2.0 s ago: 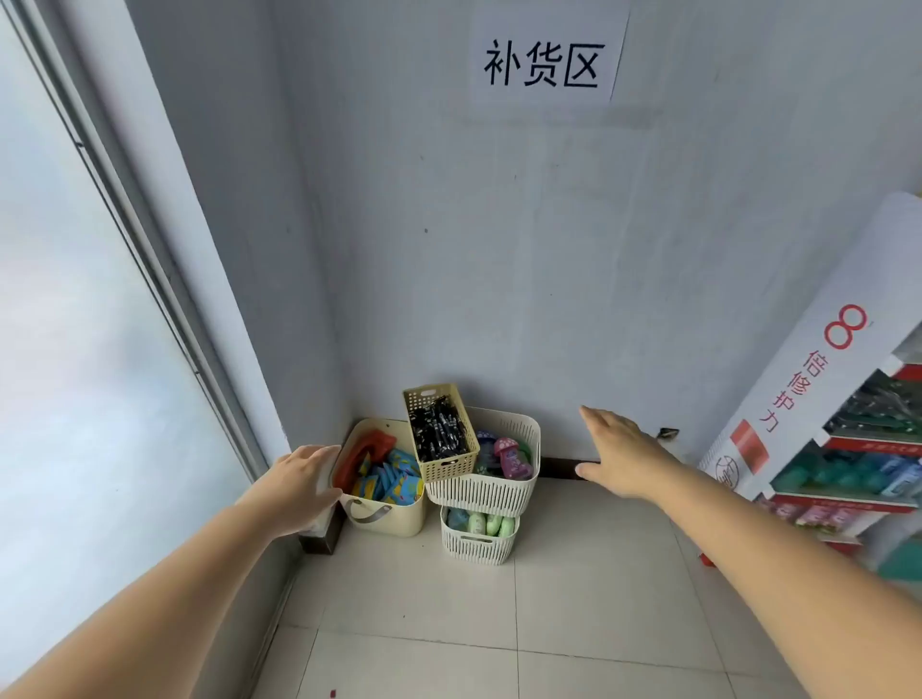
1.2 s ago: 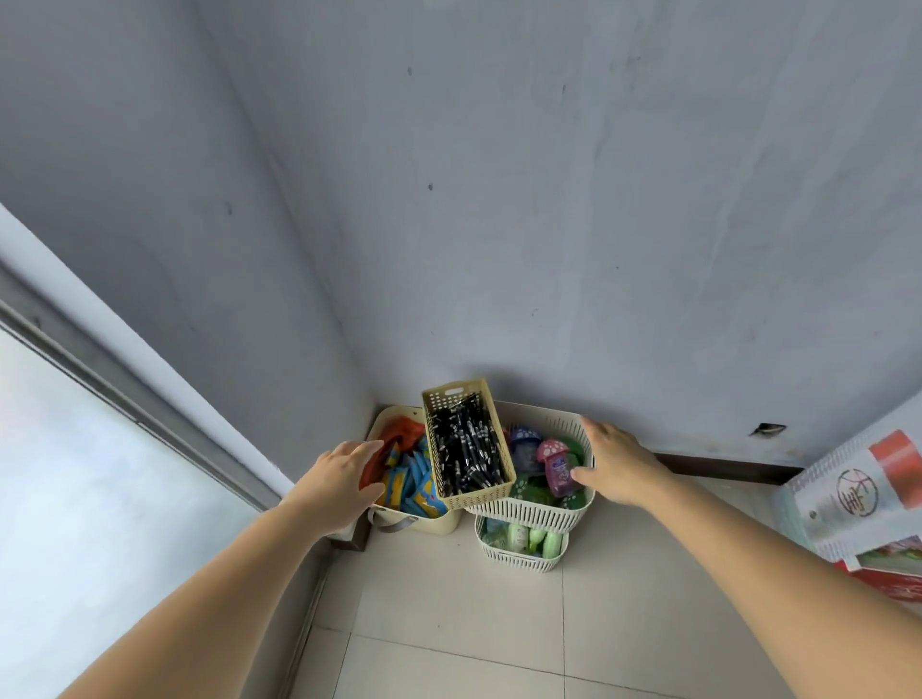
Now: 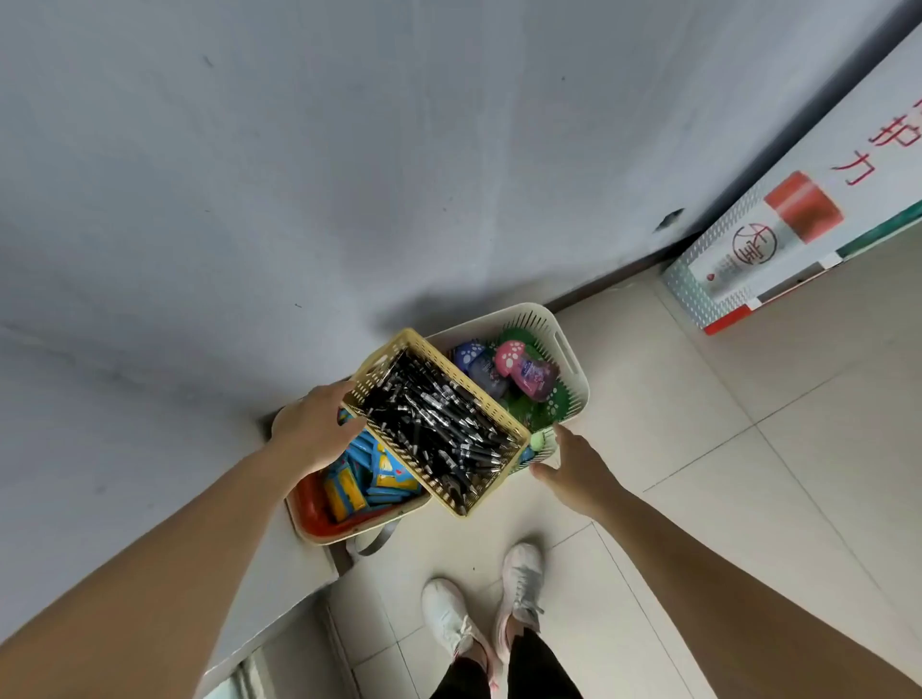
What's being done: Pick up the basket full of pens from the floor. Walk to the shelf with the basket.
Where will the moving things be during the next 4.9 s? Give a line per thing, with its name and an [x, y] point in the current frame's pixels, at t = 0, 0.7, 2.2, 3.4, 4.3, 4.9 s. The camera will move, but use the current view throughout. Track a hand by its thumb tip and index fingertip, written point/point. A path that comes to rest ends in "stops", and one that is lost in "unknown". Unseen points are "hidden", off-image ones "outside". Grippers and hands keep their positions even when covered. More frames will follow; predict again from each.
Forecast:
tan basket of black pens: [435, 421] [434, 423] [493, 394] outside outside outside
left hand: [362, 414]/[351, 378] [369, 359]/[352, 348] [405, 338]/[412, 347] [829, 252]/[822, 260] outside outside
right hand: [531, 462]/[554, 421] [515, 459]/[500, 479] [605, 395]/[580, 423] outside outside unknown

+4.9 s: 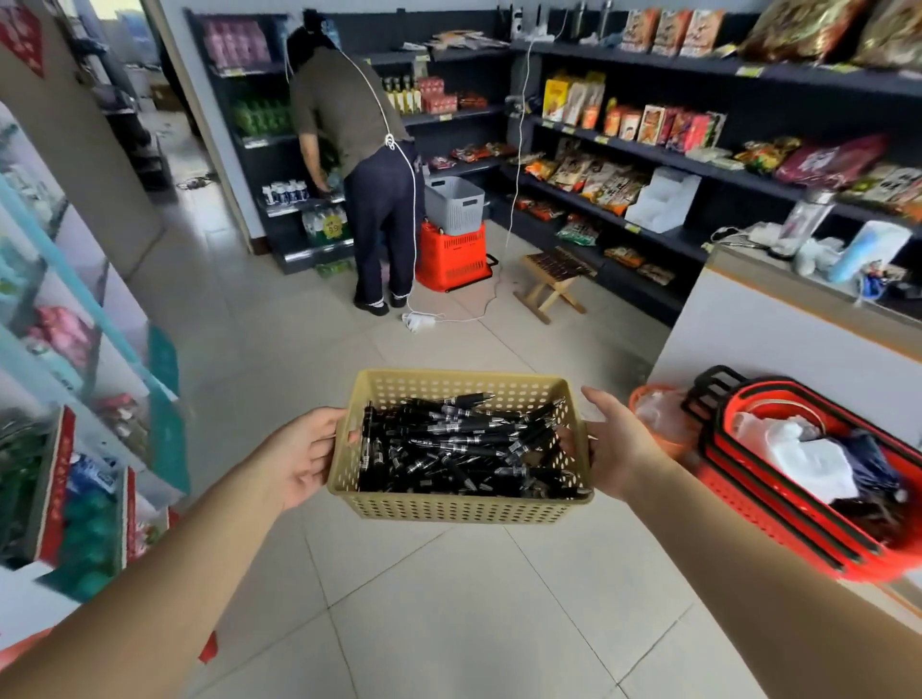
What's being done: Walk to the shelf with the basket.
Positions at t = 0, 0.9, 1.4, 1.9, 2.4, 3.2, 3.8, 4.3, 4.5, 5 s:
tan basket of black pens: [461, 447] [557, 300] [565, 254] [557, 202] [569, 182] [588, 161] [585, 146] [607, 149] [624, 143] [651, 144]
left hand: [348, 416]/[362, 425] [482, 273]/[490, 282] [504, 231]/[509, 241] [512, 176]/[514, 187] [529, 159]/[531, 165] [549, 145]/[554, 150] [558, 127]/[562, 130] [582, 126]/[582, 139] [598, 121]/[597, 135] [625, 123]/[625, 136]
right hand: [577, 390]/[557, 425] [648, 258]/[617, 293] [641, 220]/[619, 244] [624, 180]/[610, 201] [626, 165]/[614, 184] [636, 142]/[629, 159] [628, 135]/[622, 150] [650, 136]/[643, 152] [666, 131]/[662, 145] [692, 131]/[687, 145]

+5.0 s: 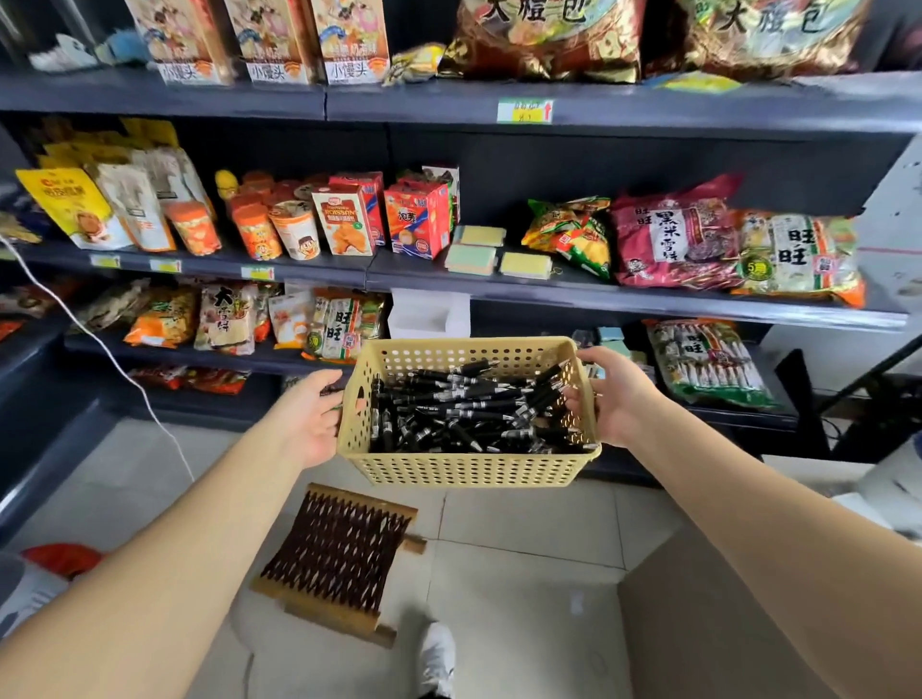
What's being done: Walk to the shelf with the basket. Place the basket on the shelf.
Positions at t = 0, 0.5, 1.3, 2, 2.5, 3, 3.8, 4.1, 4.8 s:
tan basket of black pens: [468, 412] [475, 357] [538, 355] [597, 353] [585, 359] [553, 371] [526, 376] [516, 374] [513, 365]
left hand: [347, 372]/[362, 390] [388, 313]/[399, 328] [471, 325]/[478, 335] [534, 325]/[543, 329] [524, 335]/[528, 340] [510, 341]/[517, 342] [501, 335]/[502, 340] [498, 330]/[494, 335] [502, 322]/[497, 321]
right hand: [570, 355]/[563, 381] [555, 314]/[553, 339] [608, 333]/[599, 344] [666, 348]/[655, 355] [649, 356]/[638, 362] [600, 384]/[597, 385] [551, 394]/[552, 392] [533, 391]/[536, 389] [519, 379]/[522, 380]

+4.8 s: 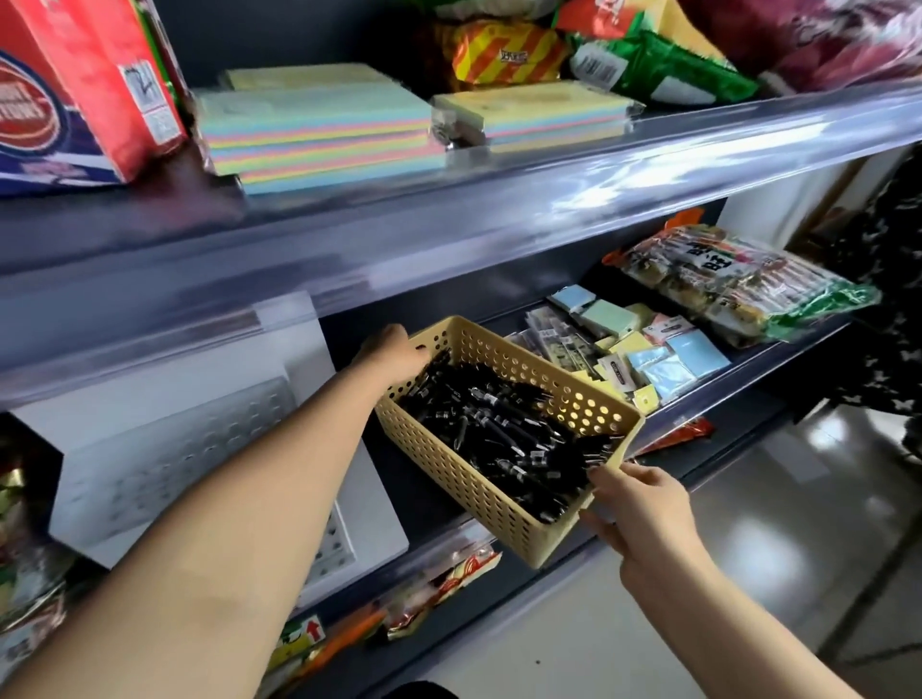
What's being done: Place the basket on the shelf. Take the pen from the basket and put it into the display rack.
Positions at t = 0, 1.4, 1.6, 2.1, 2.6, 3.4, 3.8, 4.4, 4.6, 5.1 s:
tan basket of black pens: [504, 435] [434, 399] [433, 398] [422, 408] stops
black gel pen: hidden hidden hidden hidden hidden hidden hidden [437, 444] [312, 473] [197, 496]
black gel pen: hidden hidden hidden hidden hidden hidden hidden [452, 426] [359, 465] [328, 460]
black gel pen: hidden hidden hidden hidden hidden hidden hidden [444, 429] [350, 466] [316, 463]
left hand: [426, 352]/[405, 355] [421, 468]/[441, 466] [421, 471]/[441, 470] [406, 460]/[418, 432] [328, 466]/[348, 430] [313, 494]/[334, 477] [328, 504]/[347, 485] [368, 494]/[383, 472] [331, 478]/[360, 484] [174, 463]/[189, 473]
right hand: [590, 471]/[593, 469] [482, 456]/[482, 457] [484, 462]/[481, 462] [489, 465]/[489, 472] [473, 408]/[477, 392] [483, 430]/[495, 431] [514, 427]/[496, 419] [450, 461]/[444, 467] [370, 519]/[355, 525] [325, 517]/[300, 535]

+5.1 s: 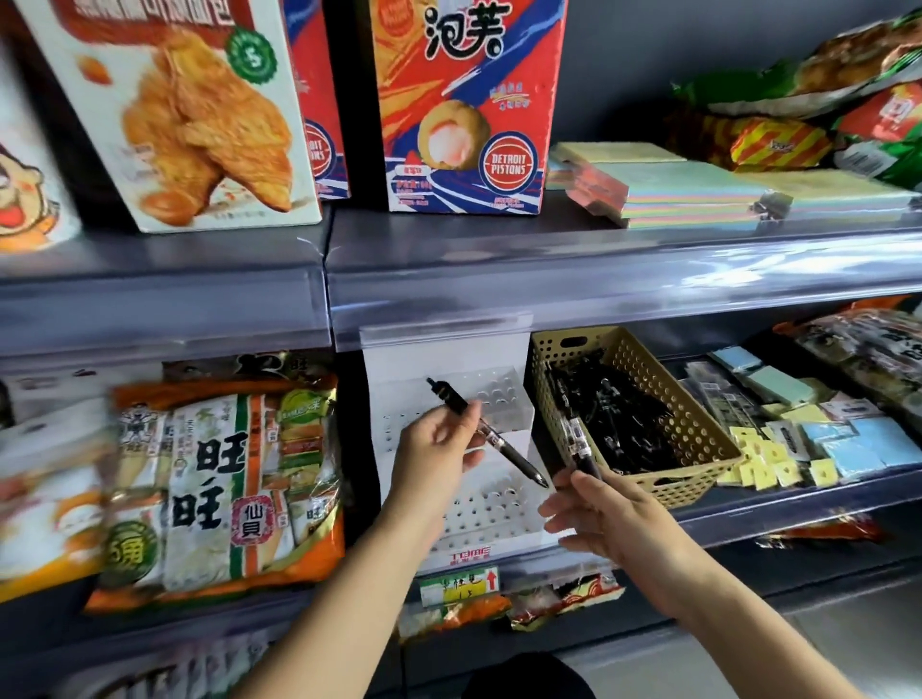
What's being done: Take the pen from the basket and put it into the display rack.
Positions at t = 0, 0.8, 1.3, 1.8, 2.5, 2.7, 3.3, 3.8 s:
black gel pen: [488, 432] [344, 393] [342, 379] [354, 378] [366, 369] [371, 372] [378, 379] [377, 381]
black gel pen: [579, 432] [542, 433] [536, 435] [536, 438] [538, 448] stops
black gel pen: [569, 432] [531, 436] [525, 439] [524, 440] [526, 450] stops
left hand: [477, 404]/[485, 414] [321, 357]/[315, 350] [333, 359]/[314, 350] [354, 367]/[343, 354] [373, 360]/[360, 345] [378, 363]/[366, 351] [382, 378]/[374, 368] [381, 376]/[373, 366]
right hand: [572, 474]/[547, 484] [538, 482]/[513, 481] [532, 487]/[506, 484] [534, 490]/[516, 501] [538, 500]/[512, 500] stops

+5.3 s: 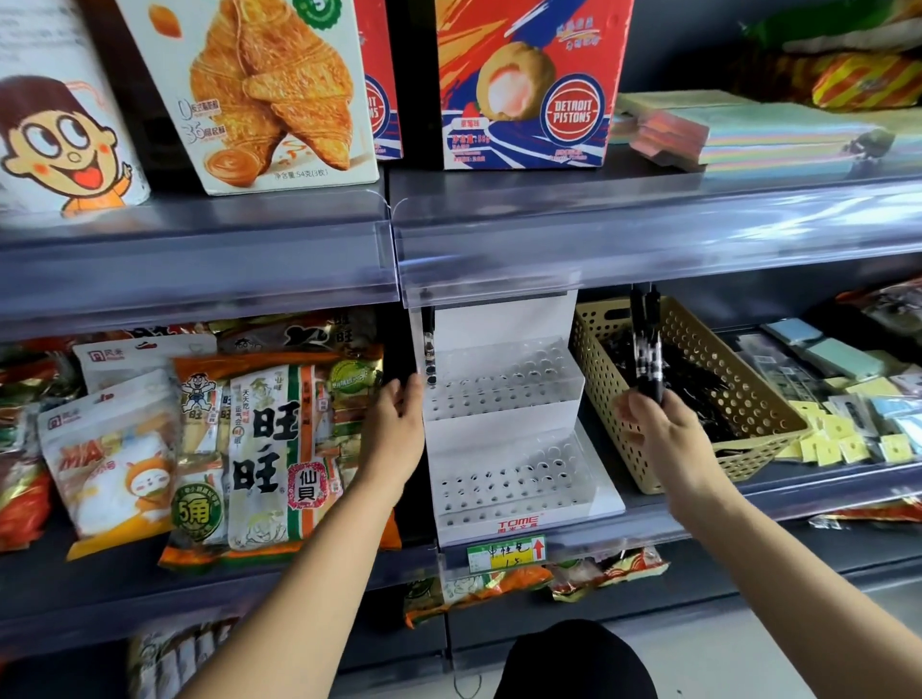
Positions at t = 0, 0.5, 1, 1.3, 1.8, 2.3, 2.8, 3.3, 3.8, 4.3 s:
white tiered pen display rack: [504, 417] [507, 416] [507, 410] [517, 420] [524, 446] [527, 449] [520, 456] stops
black gel pen: [654, 350] [614, 363] [594, 383] [609, 400] [627, 438] [634, 441] [611, 423] [482, 474] [454, 476] [454, 357]
black gel pen: [640, 350] [605, 365] [587, 386] [601, 403] [618, 442] [623, 444] [592, 423] [459, 467] [425, 482] [364, 449]
left hand: [418, 372]/[411, 375] [425, 445]/[425, 461] [428, 451]/[423, 451] [438, 471]/[430, 463] [441, 521]/[440, 502] [446, 523]/[431, 504] [471, 487]/[478, 472] [499, 479]/[513, 479] [449, 468]/[460, 458] [384, 450]/[395, 445]
right hand: [629, 393]/[613, 399] [592, 407]/[581, 402] [582, 423]/[586, 430] [597, 440]/[600, 450] [608, 476]/[608, 485] [614, 481]/[604, 489] [593, 488]/[572, 499] [498, 553]/[473, 556] [457, 497]/[463, 514] [451, 370]/[450, 377]

